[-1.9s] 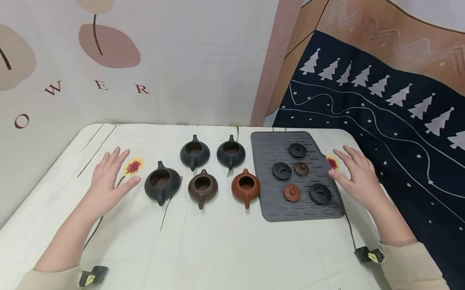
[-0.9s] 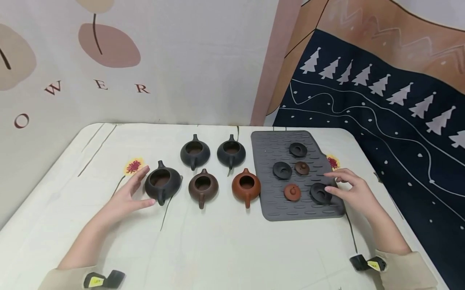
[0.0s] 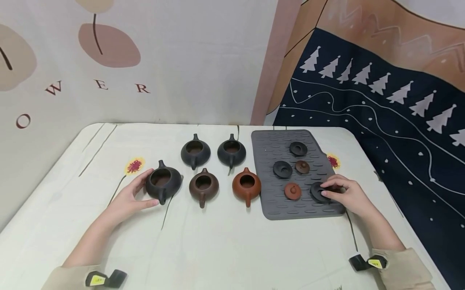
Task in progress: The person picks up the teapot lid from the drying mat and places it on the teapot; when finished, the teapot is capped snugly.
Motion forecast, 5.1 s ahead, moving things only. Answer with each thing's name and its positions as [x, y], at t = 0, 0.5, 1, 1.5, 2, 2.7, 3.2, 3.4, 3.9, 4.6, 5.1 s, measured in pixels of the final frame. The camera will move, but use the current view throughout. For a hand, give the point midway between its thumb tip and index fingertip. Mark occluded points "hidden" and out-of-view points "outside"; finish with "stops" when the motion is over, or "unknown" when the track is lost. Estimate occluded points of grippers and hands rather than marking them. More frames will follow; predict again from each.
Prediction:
large black teapot lid: [321, 192] [321, 192] [322, 189] [321, 185] [316, 181] [296, 177] [274, 172] [265, 170] [242, 166] [212, 167] [192, 170]
right hand: [317, 190] [316, 189] [317, 186] [317, 183] [311, 180] [291, 177] [268, 172] [259, 169] [236, 165] [205, 165] [185, 168]

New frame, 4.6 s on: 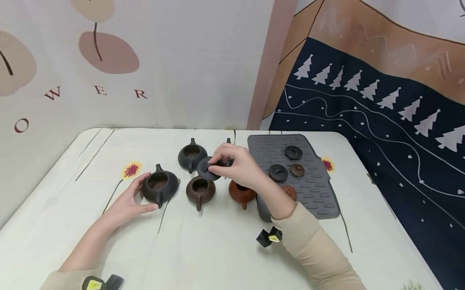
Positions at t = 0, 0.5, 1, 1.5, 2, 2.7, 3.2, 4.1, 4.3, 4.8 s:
large black teapot lid: [209, 168] [189, 172] [175, 173] [166, 174] [160, 176] [157, 179] stops
right hand: [202, 167] [182, 170] [167, 171] [158, 172] [152, 174] [147, 176] [147, 178] [163, 173] [171, 173] [193, 175]

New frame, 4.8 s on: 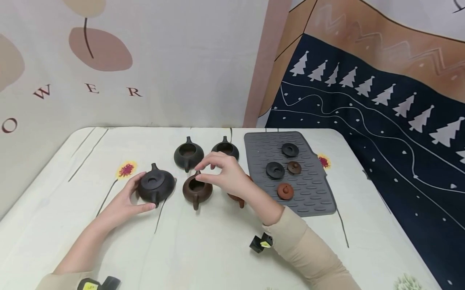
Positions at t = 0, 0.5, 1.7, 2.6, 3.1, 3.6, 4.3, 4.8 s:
right hand: [189, 174] [215, 177] [278, 166] [292, 163] stops

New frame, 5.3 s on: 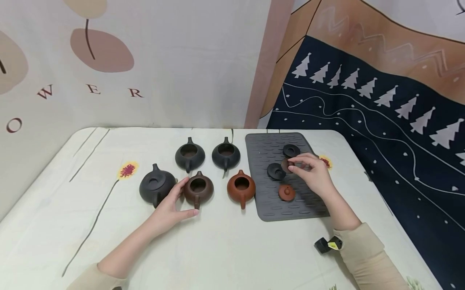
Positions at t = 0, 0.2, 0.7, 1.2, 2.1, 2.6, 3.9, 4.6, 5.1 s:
small brown teapot lid: [288, 166] [284, 165] [267, 166] [250, 168] [219, 173] [205, 176] [197, 185] stops
right hand: [283, 164] [279, 163] [261, 165] [245, 167] [212, 171] [197, 175] [188, 183] [191, 180] [206, 177]

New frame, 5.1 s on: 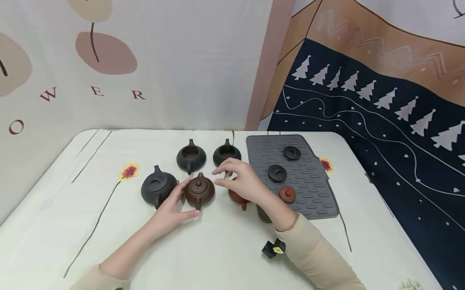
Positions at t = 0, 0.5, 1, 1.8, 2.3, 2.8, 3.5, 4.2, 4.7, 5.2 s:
red clay teapot lid: [288, 194] [288, 194] [288, 194] [288, 194] [286, 194] [287, 194] [287, 193] [280, 187] [270, 183] [254, 182]
right hand: [207, 178] [232, 178] [260, 181] [284, 190] [284, 193] [283, 194] [284, 192] [275, 186] [264, 182] [250, 180]

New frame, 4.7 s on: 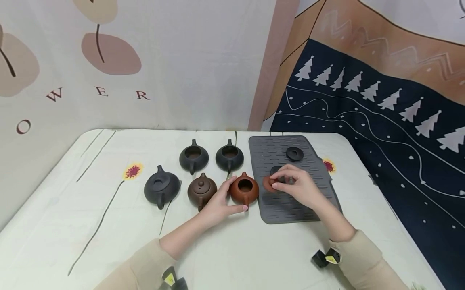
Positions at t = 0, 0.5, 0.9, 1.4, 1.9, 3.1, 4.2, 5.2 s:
red clay teapot lid: [272, 184] [256, 182] [247, 183] stops
right hand: [266, 182] [252, 181] [242, 181] [239, 182] [238, 183] [268, 164] [274, 172] [273, 171]

